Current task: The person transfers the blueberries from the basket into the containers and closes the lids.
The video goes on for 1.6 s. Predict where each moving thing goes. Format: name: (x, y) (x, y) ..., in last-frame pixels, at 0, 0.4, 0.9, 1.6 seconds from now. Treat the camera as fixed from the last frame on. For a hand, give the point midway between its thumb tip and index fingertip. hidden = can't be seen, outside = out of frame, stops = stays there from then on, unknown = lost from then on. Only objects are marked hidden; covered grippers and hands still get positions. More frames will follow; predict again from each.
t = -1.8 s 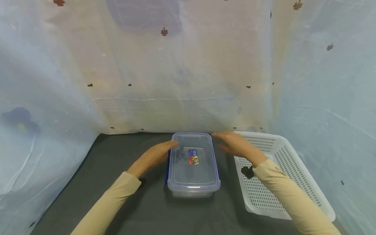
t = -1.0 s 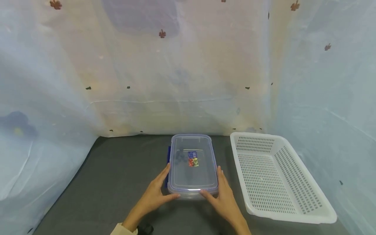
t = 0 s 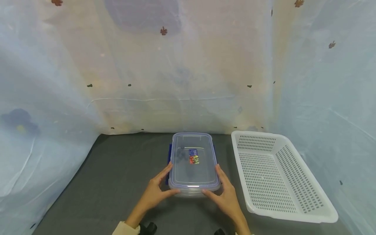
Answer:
left hand: (172, 176) (166, 170) (167, 165) (170, 163)
right hand: (209, 178) (217, 173) (215, 167) (213, 163)

